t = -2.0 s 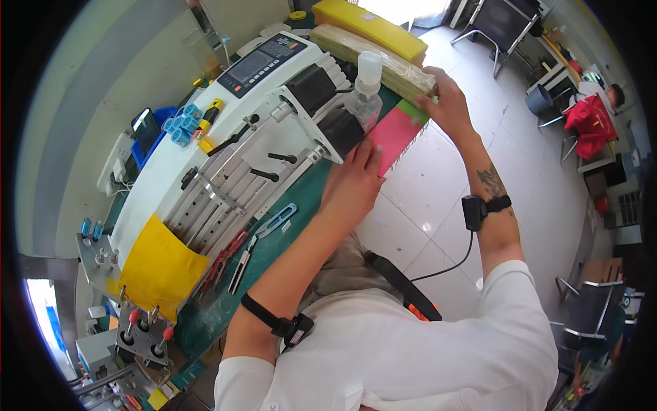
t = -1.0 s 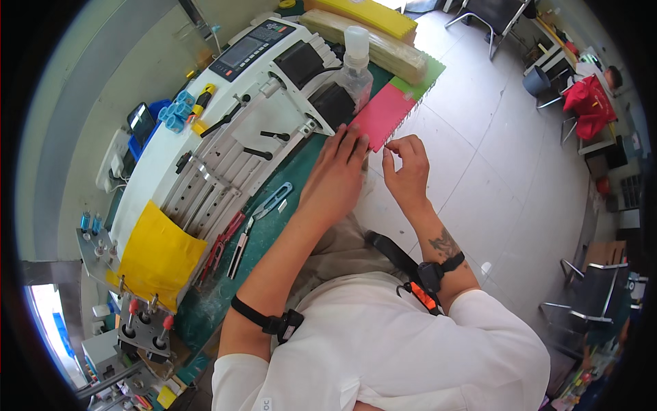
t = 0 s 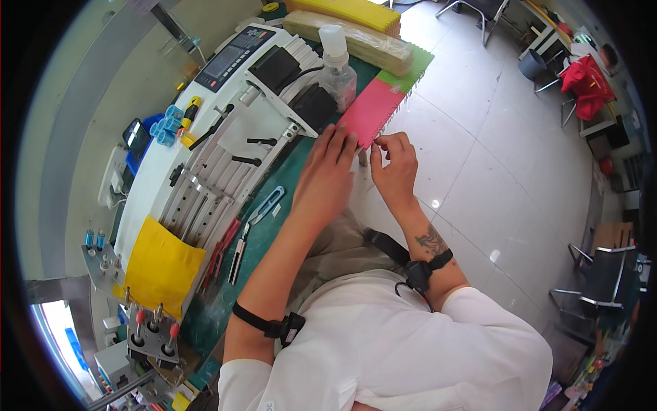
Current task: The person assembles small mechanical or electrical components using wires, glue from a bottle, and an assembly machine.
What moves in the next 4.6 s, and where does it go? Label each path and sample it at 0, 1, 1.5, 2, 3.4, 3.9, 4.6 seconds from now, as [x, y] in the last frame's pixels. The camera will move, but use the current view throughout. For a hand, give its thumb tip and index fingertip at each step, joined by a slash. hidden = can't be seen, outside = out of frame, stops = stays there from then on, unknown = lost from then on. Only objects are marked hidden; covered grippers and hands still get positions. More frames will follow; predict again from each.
thin wire with small metal hook: [374, 143] [310, 219] [298, 130] [297, 146] [182, 302] [180, 314] [192, 304]
left hand: [346, 173]/[351, 136] [307, 226]/[305, 221] [268, 247]/[268, 248] [269, 189]/[269, 164] [190, 320]/[185, 305] [199, 328]/[186, 322] [193, 323]/[196, 325]
right hand: [374, 147]/[376, 143] [319, 219]/[319, 218] [309, 127]/[313, 128] [304, 158]/[312, 156] [213, 296]/[183, 289] [214, 305]/[189, 301] [221, 299]/[189, 299]

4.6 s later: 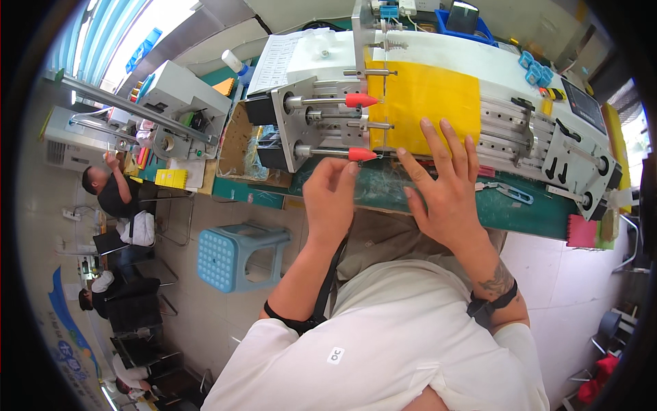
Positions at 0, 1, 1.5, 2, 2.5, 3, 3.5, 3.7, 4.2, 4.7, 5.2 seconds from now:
thin wire with small metal hook: hidden [567, 248] [566, 246] [558, 243] [576, 205] [589, 158] [575, 201] [540, 174] [413, 112] [399, 84] [392, 92]
left hand: [354, 165]/[352, 170] [544, 238]/[567, 238] [544, 237]/[568, 238] [557, 242]/[559, 236] [553, 203]/[548, 197] [556, 159]/[557, 139] [461, 234]/[480, 227] [377, 171]/[394, 115] [394, 117]/[408, 98] [379, 109]/[397, 102] [378, 103]/[382, 91]
right hand: [415, 189]/[401, 154] [563, 255]/[569, 251] [563, 249]/[566, 249] [553, 248]/[557, 246] [579, 206]/[577, 210] [591, 166]/[588, 168] [577, 207]/[576, 211] [511, 154]/[512, 146] [422, 112]/[419, 93] [430, 132]/[422, 93] [418, 136]/[400, 97]

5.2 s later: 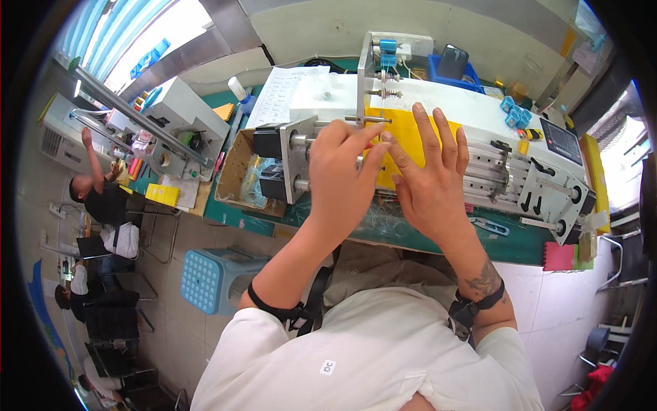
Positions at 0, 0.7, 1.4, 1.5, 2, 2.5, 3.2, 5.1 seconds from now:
thin wire with small metal hook: [384, 138] [377, 143] [372, 147] [376, 148] hidden hidden hidden hidden
left hand: [371, 147]/[375, 136] [368, 140]/[369, 122] [340, 159]/[338, 161] [351, 164]/[349, 165] [471, 263]/[485, 262] [536, 273]/[556, 272] [551, 256]/[566, 259] [551, 258]/[567, 264]

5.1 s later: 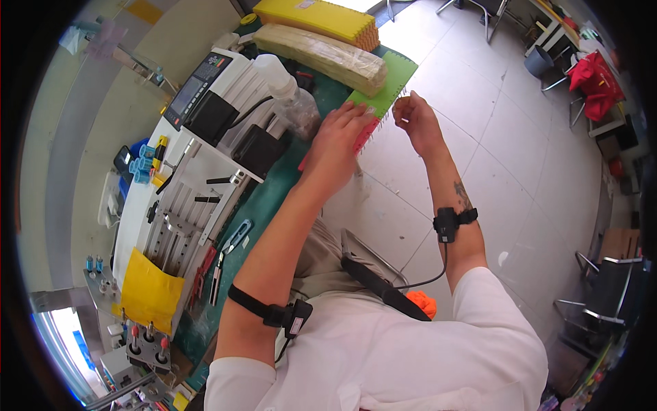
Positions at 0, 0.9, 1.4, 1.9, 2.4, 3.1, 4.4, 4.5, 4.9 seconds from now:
left hand: [349, 139]/[372, 114] [354, 138]/[374, 113] [354, 136]/[372, 113] [352, 137]/[372, 113] [353, 137]/[373, 113] [345, 131]/[368, 109] [341, 130]/[364, 107] [342, 130]/[365, 108] [316, 182]/[339, 152]
right hand: [412, 92]/[398, 106] [407, 103]/[391, 121] [405, 105]/[390, 124] [400, 111]/[385, 127] [401, 114]/[385, 131] [386, 137]/[369, 144] [388, 144]/[368, 161] [383, 148]/[367, 165] [406, 170]/[409, 152]

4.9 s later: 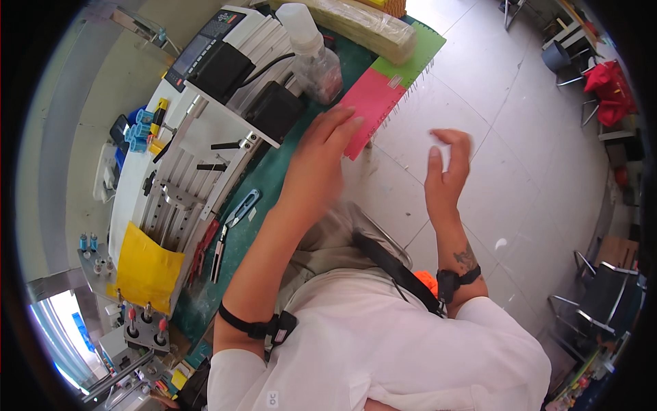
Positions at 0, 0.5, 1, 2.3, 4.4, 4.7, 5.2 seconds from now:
left hand: [335, 151]/[364, 120] [326, 165]/[353, 135] [328, 163]/[354, 137] [237, 345]/[237, 346] [155, 297]/[156, 298] [145, 308]/[146, 309] [175, 302]/[166, 303]
right hand: [432, 146]/[435, 128] [396, 131]/[378, 137] [394, 135]/[376, 144] outside [106, 251]/[113, 248] stops

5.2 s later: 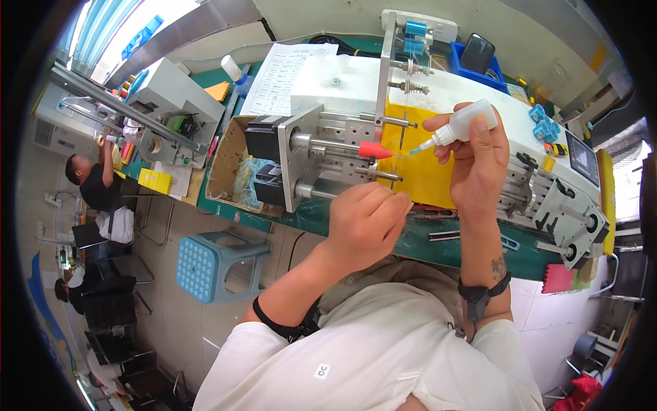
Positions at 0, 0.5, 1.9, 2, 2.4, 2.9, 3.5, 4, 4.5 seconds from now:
small white glue bottle: [466, 122] [479, 125] [454, 176] [451, 176] [531, 216] [617, 243] hidden hidden hidden
pale pink craft knife: [447, 235] [447, 235] [447, 235] [447, 235] [447, 235] [447, 235] [424, 270] [467, 268] [493, 189]
left hand: [399, 208]/[404, 202] [372, 202]/[377, 204] [350, 221]/[345, 227] [349, 222]/[343, 227] [371, 261]/[356, 268] [445, 251]/[449, 240] [440, 282]/[446, 264] [417, 284]/[418, 279] [373, 191]/[365, 181]
right hand: [484, 114]/[461, 109] [496, 118]/[474, 113] [463, 173]/[452, 164] [459, 174]/[448, 165] [536, 220]/[523, 195] [612, 242]/[615, 238] [464, 269]/[466, 261] [451, 292]/[443, 278] [447, 180]/[445, 179]

